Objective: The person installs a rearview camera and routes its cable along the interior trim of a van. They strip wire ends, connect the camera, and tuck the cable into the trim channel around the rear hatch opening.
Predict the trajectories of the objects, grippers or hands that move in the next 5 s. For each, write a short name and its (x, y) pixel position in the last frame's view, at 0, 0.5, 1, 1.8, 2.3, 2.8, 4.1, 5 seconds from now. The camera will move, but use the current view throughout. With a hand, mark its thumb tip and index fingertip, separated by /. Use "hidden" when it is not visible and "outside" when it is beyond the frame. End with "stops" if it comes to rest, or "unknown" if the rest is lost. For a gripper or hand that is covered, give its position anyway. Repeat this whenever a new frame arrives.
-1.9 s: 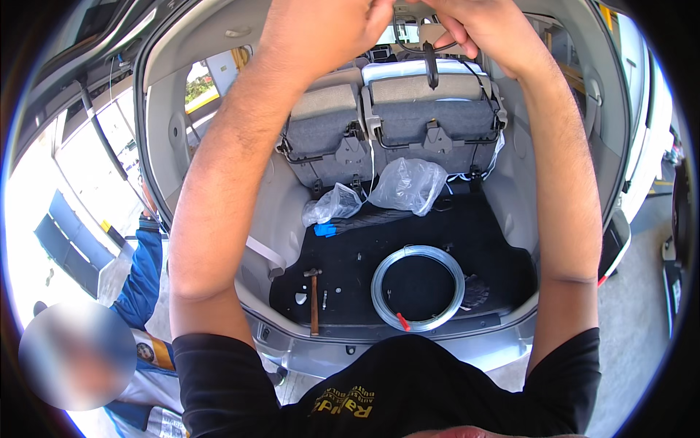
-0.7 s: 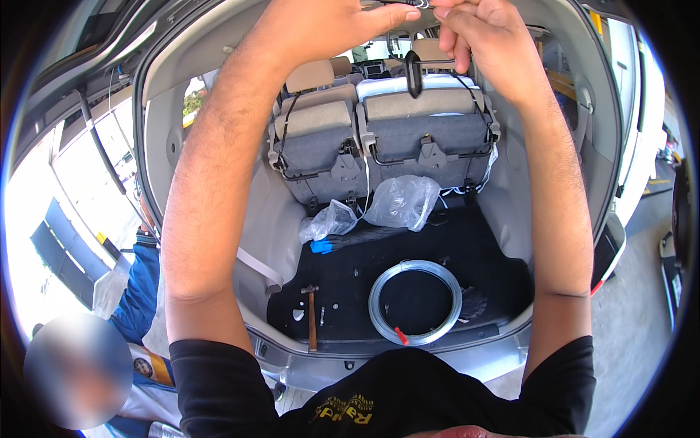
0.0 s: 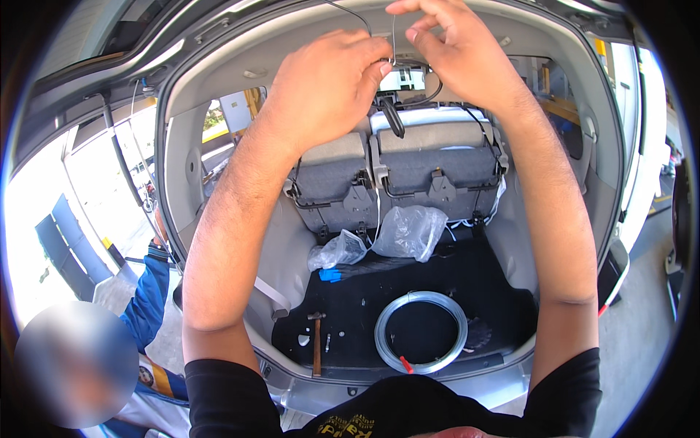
black cable with oval rubber grommet: (393, 116) (378, 115) (382, 107) (400, 109) (426, 109) (429, 100) (439, 78) (421, 105)
thin silver guide wire: (394, 38) (380, 27) (370, 31) (407, 32) (449, 37) (461, 43) hidden hidden
left hand: (384, 67)/(381, 56) (379, 59)/(369, 47) (378, 53)/(364, 44) (404, 62)/(394, 54) (451, 59)/(438, 39) (451, 1)/(456, 3) (423, 74)/(419, 55) (386, 82)/(397, 65)
right hand: (406, 30)/(396, 2) (373, 10)/(362, 11) (369, 5)/(363, 10) (411, 30)/(398, 21) (461, 44)/(454, 26) (464, 54)/(469, 34) (453, 59)/(449, 64) (397, 46)/(392, 72)

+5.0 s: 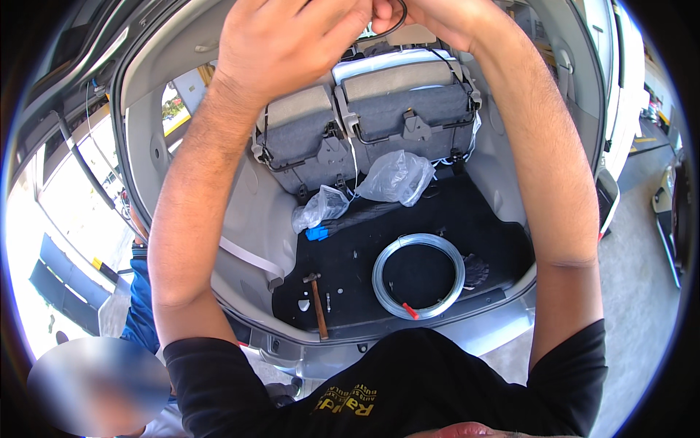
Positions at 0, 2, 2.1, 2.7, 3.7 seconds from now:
black cable with oval rubber grommet: (390, 26) (288, 85) (282, 80) (323, 84) (320, 104)
left hand: (349, 6)/outside (298, 10)/(288, 4) (298, 7)/(286, 3) (312, 62)/(305, 52) (330, 7)/(316, 18)
right hand: outside (304, 11)/(308, 13) (302, 11)/(307, 14) outside/(331, 5) outside

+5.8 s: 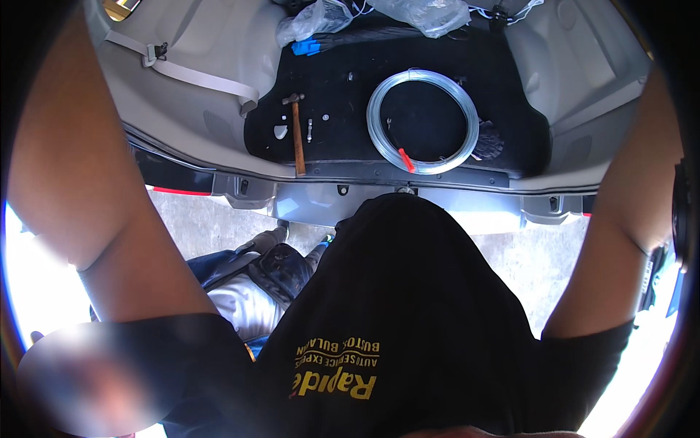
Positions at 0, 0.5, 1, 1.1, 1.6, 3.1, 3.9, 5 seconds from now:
red-handled pry tool: (404, 157) (432, 116) (469, 61) (597, 30) hidden hidden hidden hidden

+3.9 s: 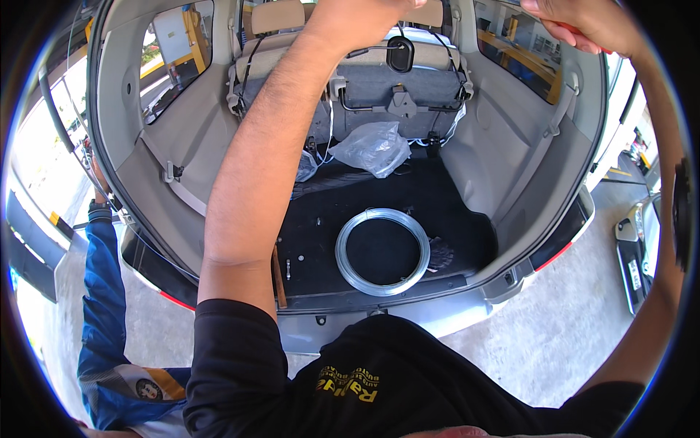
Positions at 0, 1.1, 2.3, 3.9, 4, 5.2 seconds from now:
black cable with oval rubber grommet: (400, 54) (410, 44) (407, 46) hidden (390, 68) (405, 58)
red-handled pry tool: (552, 20) hidden hidden (402, 260) (400, 266) (389, 253)

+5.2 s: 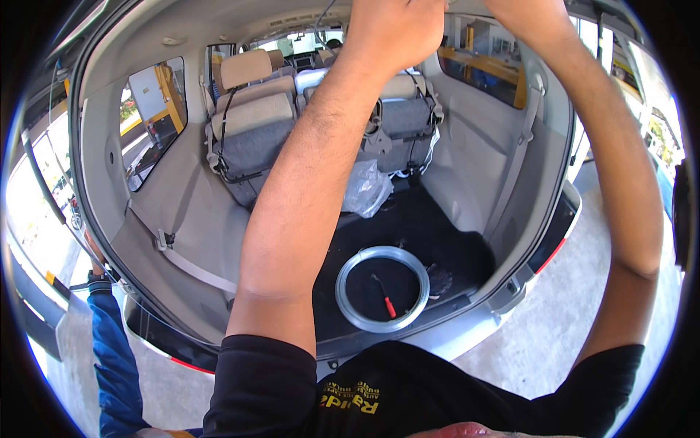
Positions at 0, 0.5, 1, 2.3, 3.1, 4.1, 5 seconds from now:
black cable with oval rubber grommet: (375, 113) (373, 111) (371, 118) (366, 112) (365, 117) (339, 152) (372, 106)
thin silver guide wire: hidden outside hidden (501, 11) (513, 33) (409, 43) (381, 23)
left hand: outside outside/(464, 3) outside/(468, 1) (484, 10)/(465, 12) (485, 25)/(461, 21) (411, 36)/(413, 43) (357, 51)/(354, 52)
right hand: outside outside outside (516, 3)/(518, 30) (515, 42)/(527, 53) (437, 12)/(433, 8) (401, 16)/(437, 12)

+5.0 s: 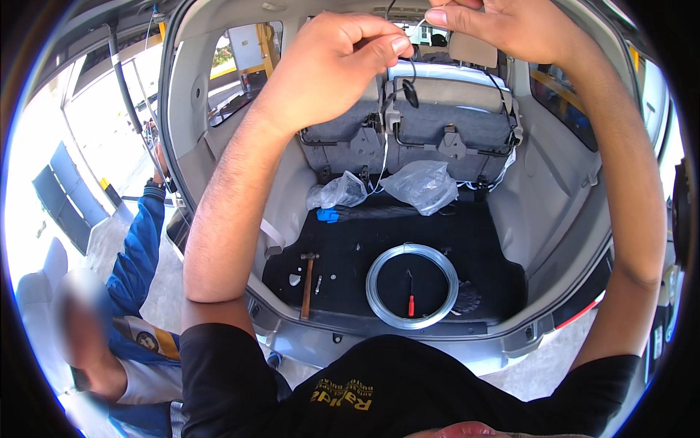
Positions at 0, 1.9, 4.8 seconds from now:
black cable with oval rubber grommet: (410, 93) (392, 110) hidden
thin silver guide wire: (420, 22) (399, 64) hidden
left hand: (398, 44)/(402, 46) (388, 77)/(383, 86) (346, 60)/(344, 69)
right hand: (433, 16)/(471, 15) (422, 62)/(419, 54) unknown

